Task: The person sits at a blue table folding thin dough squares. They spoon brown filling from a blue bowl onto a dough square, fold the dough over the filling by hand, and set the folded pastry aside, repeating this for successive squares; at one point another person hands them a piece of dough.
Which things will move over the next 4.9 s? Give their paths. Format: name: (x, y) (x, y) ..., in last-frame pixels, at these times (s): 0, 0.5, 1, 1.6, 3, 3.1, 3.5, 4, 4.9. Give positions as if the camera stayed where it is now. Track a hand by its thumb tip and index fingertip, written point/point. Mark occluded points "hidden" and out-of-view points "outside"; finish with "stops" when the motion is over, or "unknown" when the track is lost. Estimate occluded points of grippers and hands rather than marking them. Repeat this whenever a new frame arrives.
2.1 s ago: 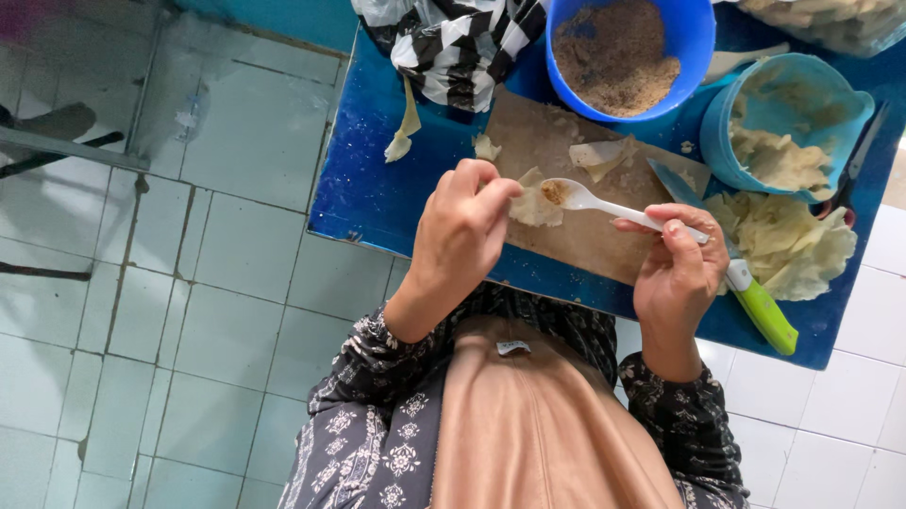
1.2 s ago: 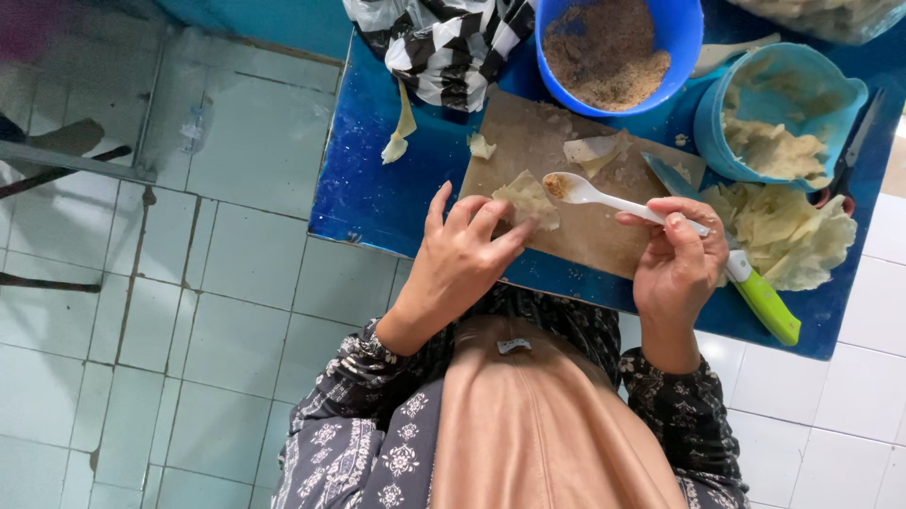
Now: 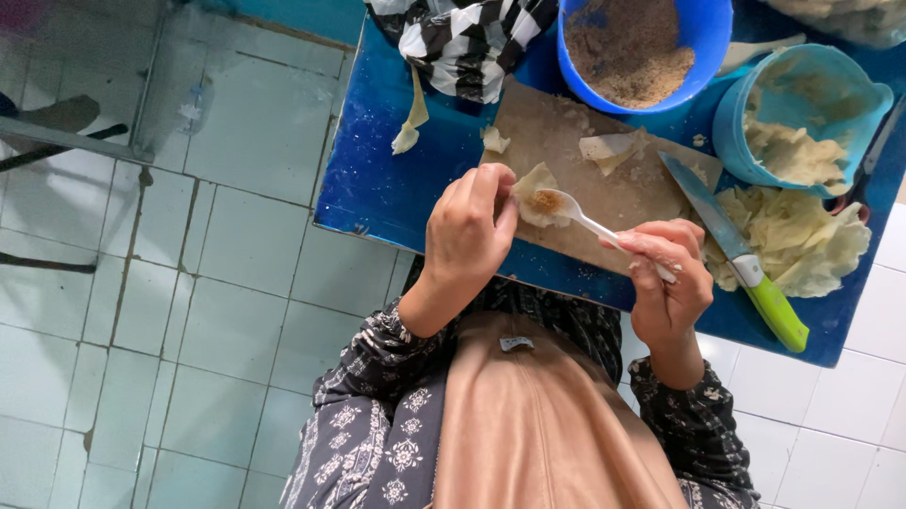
white plastic spoon: (595, 226) (649, 188) (652, 50) (660, 55) stops
left hand: (513, 198)/(507, 179) (519, 199)/(516, 174) (521, 207)/(522, 182) (530, 213)/(530, 207) (528, 219)/(530, 214) (523, 222)/(530, 215) (541, 227)/(529, 215) (526, 222)/(538, 211) (525, 218)/(538, 202)
right hand: (635, 254)/(626, 240) (716, 212)/(702, 204) (728, 64)/(735, 42) (572, 206)/(581, 200) (575, 224)/(562, 211) (578, 226)/(563, 209) (561, 218)/(571, 209) (566, 244)/(559, 225) (563, 245)/(554, 226)

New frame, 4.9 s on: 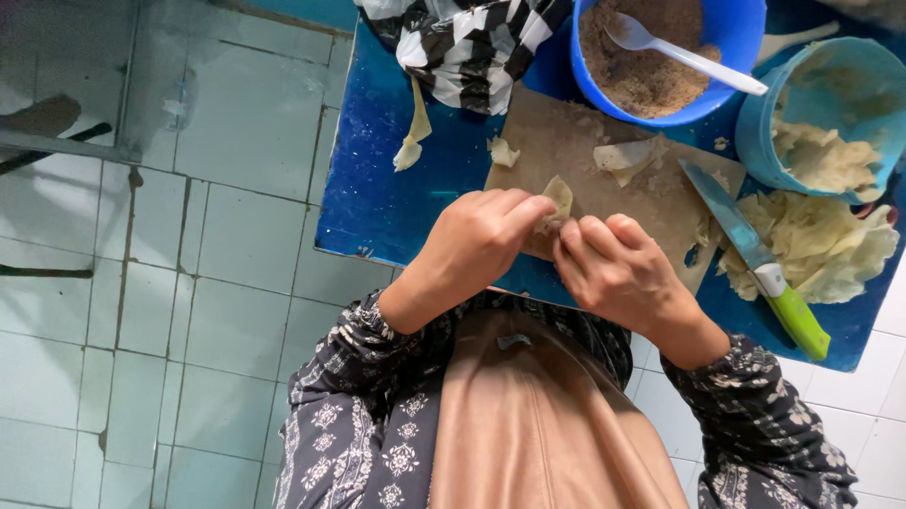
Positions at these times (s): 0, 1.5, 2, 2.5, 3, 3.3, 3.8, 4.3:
left hand: (535, 226)/(548, 209) (541, 215)/(541, 204) (530, 227)/(546, 207) (519, 214)/(518, 195) (523, 217)/(527, 209) (540, 203)/(526, 197) (529, 219)/(538, 201) (535, 194)/(531, 188)
right hand: (574, 251)/(564, 231) (562, 214)/(570, 208) (584, 216)/(578, 204) (559, 224)/(565, 210) (562, 224)/(561, 208) (564, 223)/(562, 211) (559, 220)/(556, 203) (569, 209)/(563, 191)

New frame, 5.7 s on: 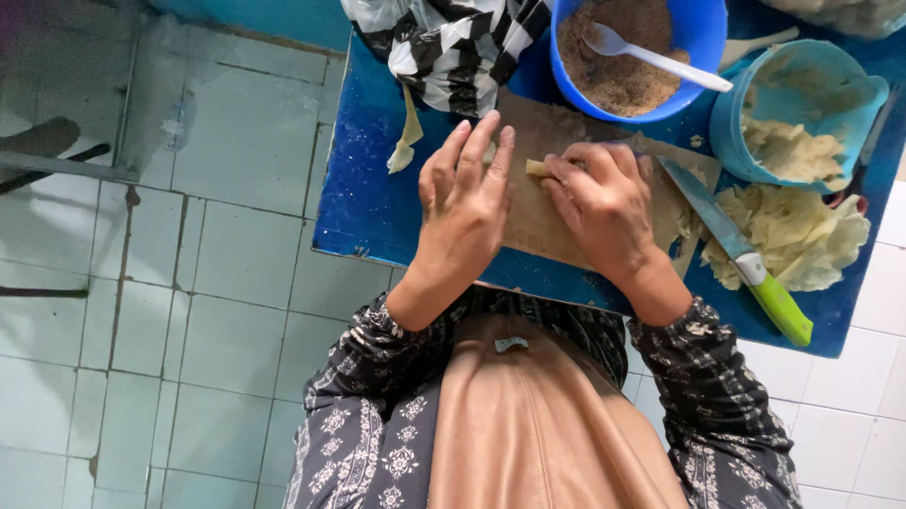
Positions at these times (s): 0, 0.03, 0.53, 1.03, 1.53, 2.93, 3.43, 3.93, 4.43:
thin dough square: (539, 168) (539, 166) outside hidden hidden hidden hidden hidden hidden
thin dough square: hidden hidden hidden hidden (477, 89) (573, 231) (574, 251) (637, 225) (629, 227)
thin dough square: (609, 154) (609, 154) (609, 154) (609, 154) (609, 154) (609, 154) (609, 154) (607, 157) (587, 143)
black and white striped plastic bag: (449, 41) (449, 41) (449, 41) (449, 41) outside (453, 8) stops
left hand: (499, 189)/(504, 135) (500, 189)/(500, 136) (500, 196)/(477, 144) (471, 174)/(463, 132) (451, 2)/outside (561, 234)/(553, 201) (555, 247)/(553, 228) (561, 185)/(565, 159) (557, 154)/(558, 153)
right hand: (550, 188)/(550, 165) (548, 185)/(549, 164) outside unknown

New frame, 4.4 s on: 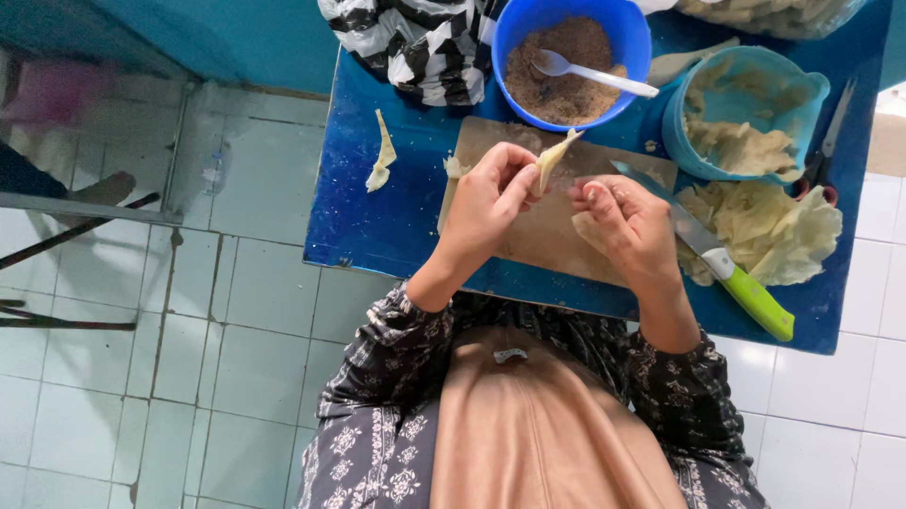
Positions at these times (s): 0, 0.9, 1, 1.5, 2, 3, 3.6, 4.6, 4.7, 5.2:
thin dough square: (553, 156) (564, 206) (558, 215) (551, 221) (528, 210) (526, 186) (530, 185) (522, 205) stops
left hand: (533, 169)/(535, 169) (546, 234)/(529, 215) (545, 240)/(521, 214) (534, 245)/(534, 227) (536, 233)/(532, 230) (534, 230)/(540, 195) (535, 233)/(543, 194) (544, 272)/(535, 210) (550, 266)/(539, 206) (520, 220)/(523, 194)
right hand: (588, 190)/(583, 181) (584, 210)/(582, 196) (578, 218)/(577, 202) (560, 230)/(569, 203) (554, 217)/(552, 214) (714, 279)/(719, 250) (690, 255)/(704, 221) (634, 199)/(646, 196) (671, 209)/(678, 210) (745, 116)/(740, 106)

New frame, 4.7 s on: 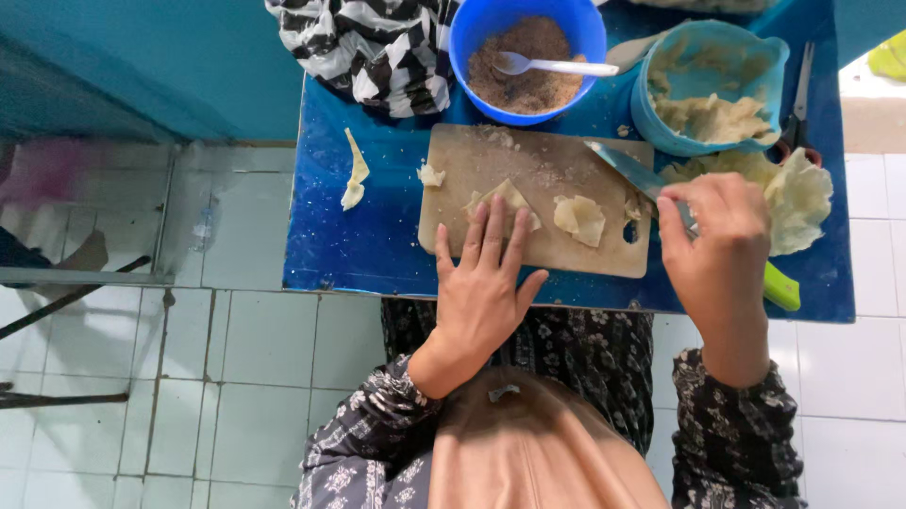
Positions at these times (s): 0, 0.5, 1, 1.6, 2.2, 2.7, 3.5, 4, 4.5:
white plastic spoon: (553, 65) (553, 65) (553, 65) (553, 65) (553, 65) (553, 65) (553, 65) (553, 65) (555, 45)
thin dough square: (504, 206) (511, 209) (508, 218) (516, 214) (514, 214) (506, 218) (511, 215) (517, 216) (522, 215)
left hand: (543, 271)/(523, 209) (507, 228)/(506, 200) (507, 231)/(480, 207) (512, 228)/(490, 208) (508, 220)/(496, 195) (486, 212)/(469, 174) (485, 214)/(477, 186) (501, 221)/(489, 191) (504, 225)/(496, 189)
right hand: (657, 195)/(664, 194) (713, 94)/(707, 87) (677, 166)/(675, 151) (697, 165)/(704, 156) (672, 178)/(685, 158) (540, 222)/(503, 194) (567, 215)/(535, 182) (684, 201)/(687, 172) (599, 39)/(601, 41)

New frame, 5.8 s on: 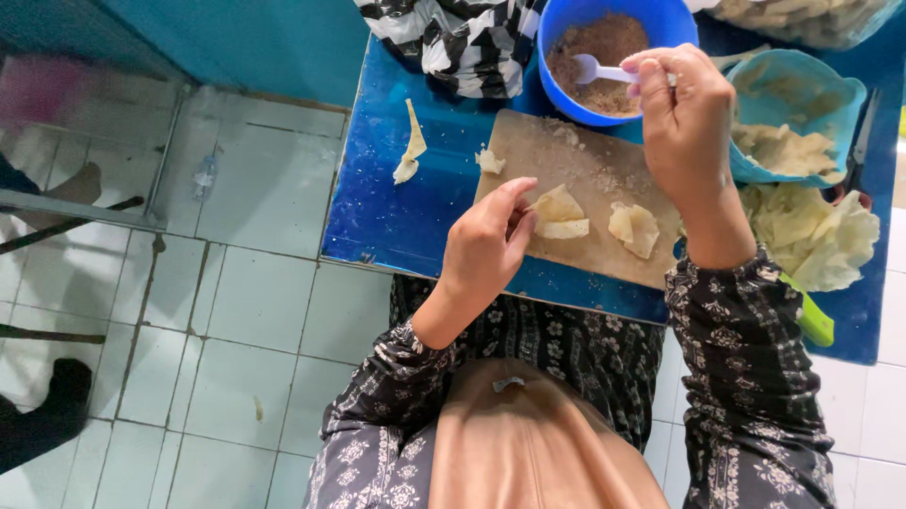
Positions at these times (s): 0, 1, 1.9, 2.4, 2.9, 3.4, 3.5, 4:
white plastic spoon: (620, 73) (624, 230) (700, 72) (633, 79) stops
left hand: (533, 215)/(530, 180) (534, 221)/(532, 178) (533, 224)/(539, 185) (544, 233)/(541, 217) (547, 239)/(546, 226) (544, 232)/(557, 210) (544, 231)/(557, 217) (534, 240)/(545, 225)
right hand: (654, 62)/(634, 71) (688, 234)/(661, 235) (785, 85)/(742, 87) (611, 236)/(614, 207) (580, 226)/(581, 201) (570, 231)/(574, 221) (572, 238)/(571, 224) (572, 229)/(574, 221)

